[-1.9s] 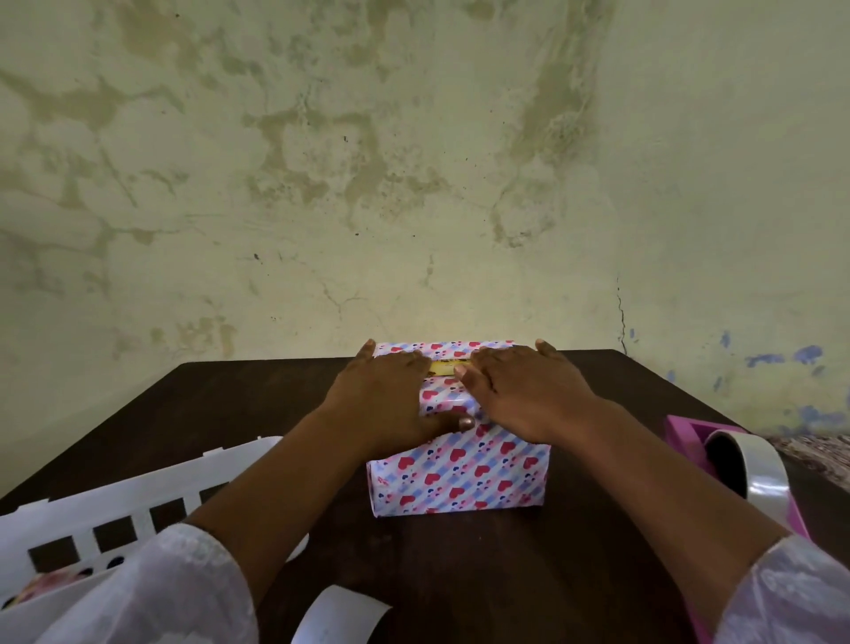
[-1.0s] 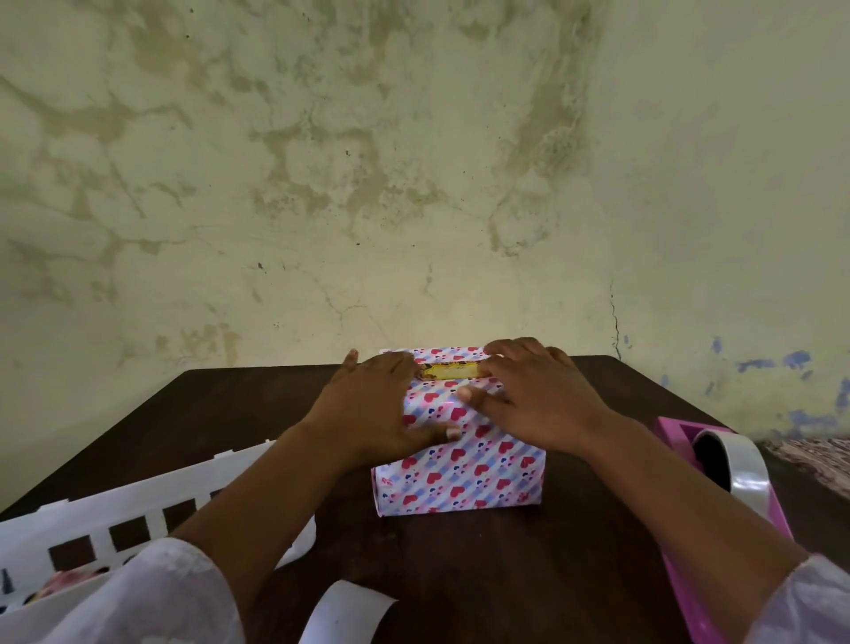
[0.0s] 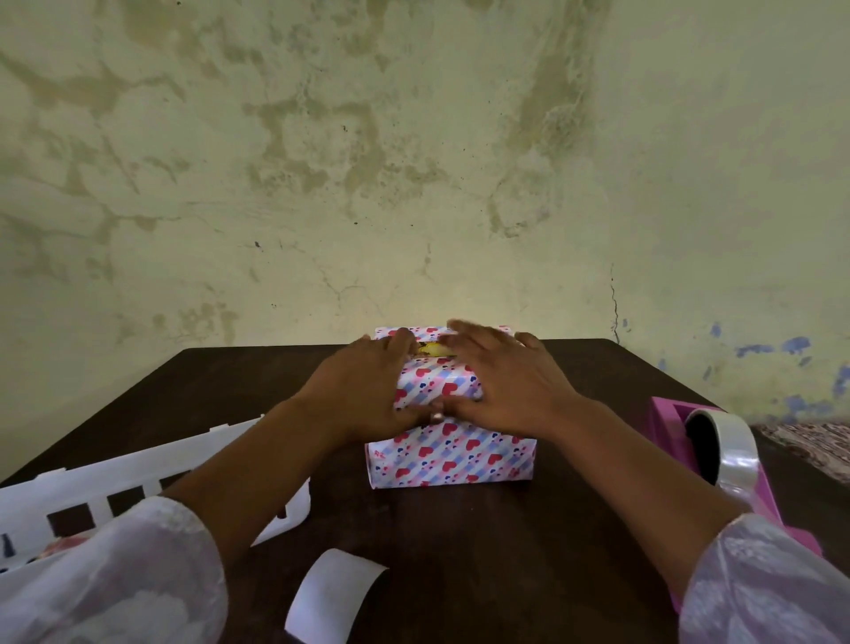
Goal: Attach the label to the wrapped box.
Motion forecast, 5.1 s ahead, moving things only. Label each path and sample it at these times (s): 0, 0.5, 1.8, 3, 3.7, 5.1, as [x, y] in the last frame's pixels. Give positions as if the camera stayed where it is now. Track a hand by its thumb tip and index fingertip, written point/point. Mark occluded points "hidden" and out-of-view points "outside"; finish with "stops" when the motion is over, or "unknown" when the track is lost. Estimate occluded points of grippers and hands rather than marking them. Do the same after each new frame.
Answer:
gift box wrapped in heart-patterned paper: [449, 409] [449, 409] [449, 409] [449, 409] [449, 409] [417, 315]
left hand: [445, 412]/[422, 332] [458, 407]/[425, 334] [465, 385]/[421, 362] [450, 406]/[423, 341] [449, 359]/[415, 319] [405, 298]/[382, 294]
right hand: [426, 402]/[438, 332] [445, 400]/[459, 337] [452, 418]/[457, 337] [467, 409]/[486, 342] [482, 352]/[491, 351] [437, 292]/[447, 300]

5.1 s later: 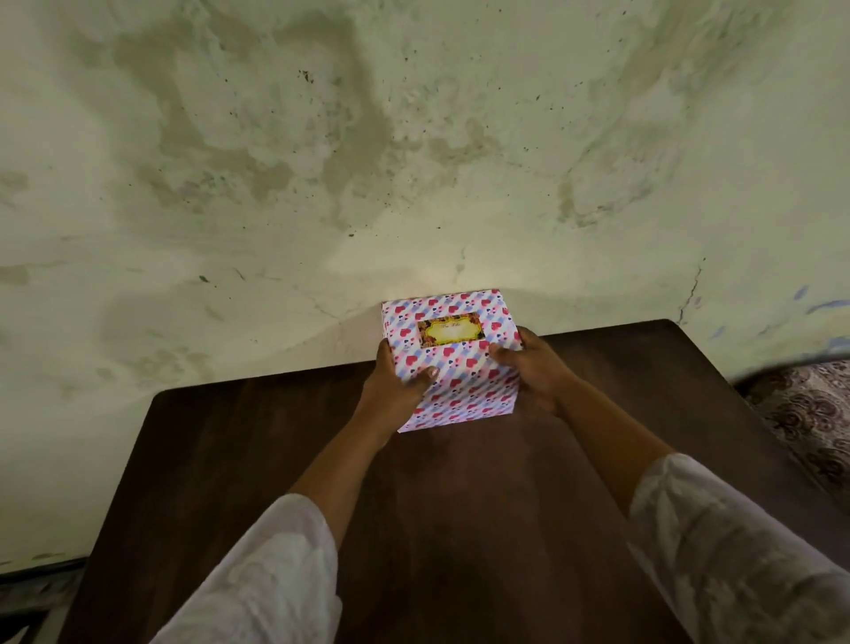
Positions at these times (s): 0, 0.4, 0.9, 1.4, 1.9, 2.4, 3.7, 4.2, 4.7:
pink tape dispenser: outside outside outside [799, 610] [821, 586] [838, 580] stops
white plastic basket: outside outside outside outside outside outside [250, 415] [256, 392] [257, 386]
left hand: [442, 365]/[404, 335] [472, 416]/[404, 371] outside outside/[827, 597] outside outside/[511, 608] [117, 449]/[126, 425] [136, 410]/[147, 402] [151, 519]/[136, 493]
right hand: [482, 345]/[491, 336] [555, 391]/[568, 362] outside outside outside [684, 630]/[661, 606] [323, 415]/[328, 409] [326, 379]/[323, 385] [319, 490]/[319, 479]

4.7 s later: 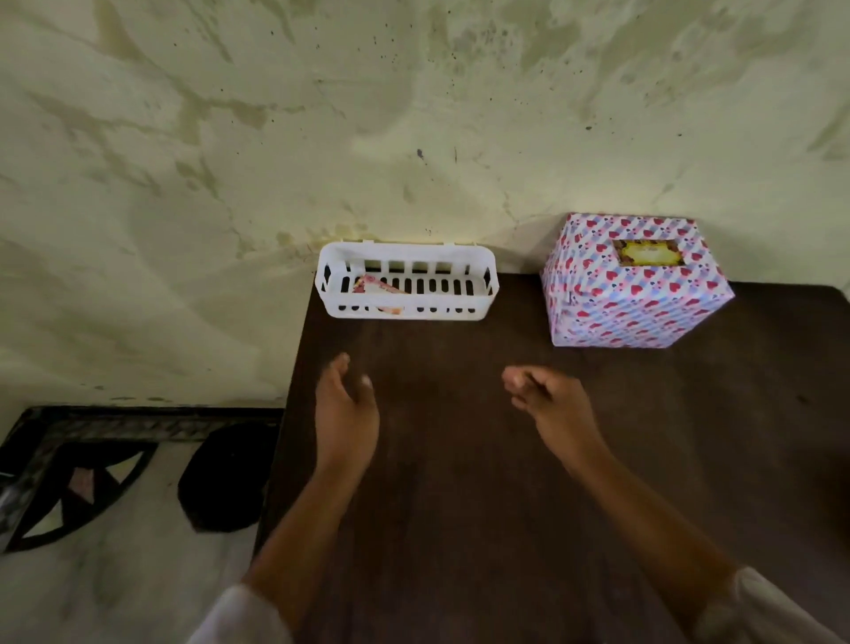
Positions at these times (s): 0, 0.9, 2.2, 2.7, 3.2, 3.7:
white label backing paper: hidden outside outside outside [175, 494] [216, 466]
left hand: [364, 373]/[342, 350] outside outside outside [138, 495]/[141, 490] [207, 495]/[207, 493]
right hand: [511, 379]/[503, 370] outside outside outside [193, 502]/[188, 493] [242, 485]/[241, 482]

